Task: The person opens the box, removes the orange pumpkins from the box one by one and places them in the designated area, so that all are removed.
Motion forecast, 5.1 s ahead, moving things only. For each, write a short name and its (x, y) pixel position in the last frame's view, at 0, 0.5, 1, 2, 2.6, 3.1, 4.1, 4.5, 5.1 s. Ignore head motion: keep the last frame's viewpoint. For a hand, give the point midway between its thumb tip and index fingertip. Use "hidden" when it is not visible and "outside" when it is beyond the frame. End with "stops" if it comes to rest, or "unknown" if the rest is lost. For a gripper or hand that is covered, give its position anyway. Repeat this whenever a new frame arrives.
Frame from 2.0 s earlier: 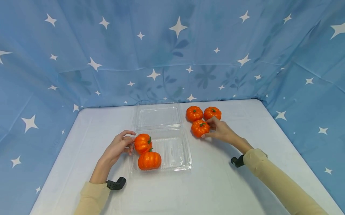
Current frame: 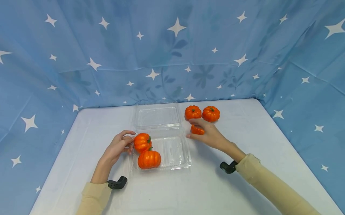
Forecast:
small orange pumpkin: (149, 160) (149, 160) (149, 160) (149, 160) (150, 160) (154, 159) (169, 149) (178, 141) (194, 133)
right hand: (191, 129) (180, 135) (167, 142) (153, 158) (155, 160) (159, 158) (174, 149) (184, 142) (201, 135)

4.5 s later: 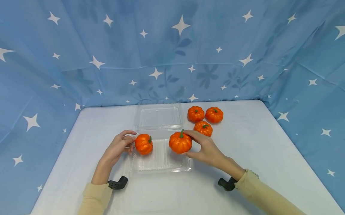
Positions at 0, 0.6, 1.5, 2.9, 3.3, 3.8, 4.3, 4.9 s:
small orange pumpkin: (180, 143) (197, 135) (219, 126) (221, 129) stops
right hand: (186, 144) (204, 137) (227, 129) (227, 131) (226, 129) (222, 126) (214, 124) (193, 126)

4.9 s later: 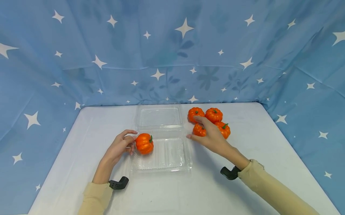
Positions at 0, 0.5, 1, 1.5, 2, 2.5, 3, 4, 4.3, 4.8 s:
small orange pumpkin: (144, 144) (144, 144) (144, 144) (144, 144) (145, 143) (146, 143) (150, 141) (165, 141) (172, 141) (183, 143)
right hand: (194, 127) (178, 129) (163, 134) (154, 138) (148, 145) (149, 142) (152, 139) (166, 141) (173, 140) (184, 142)

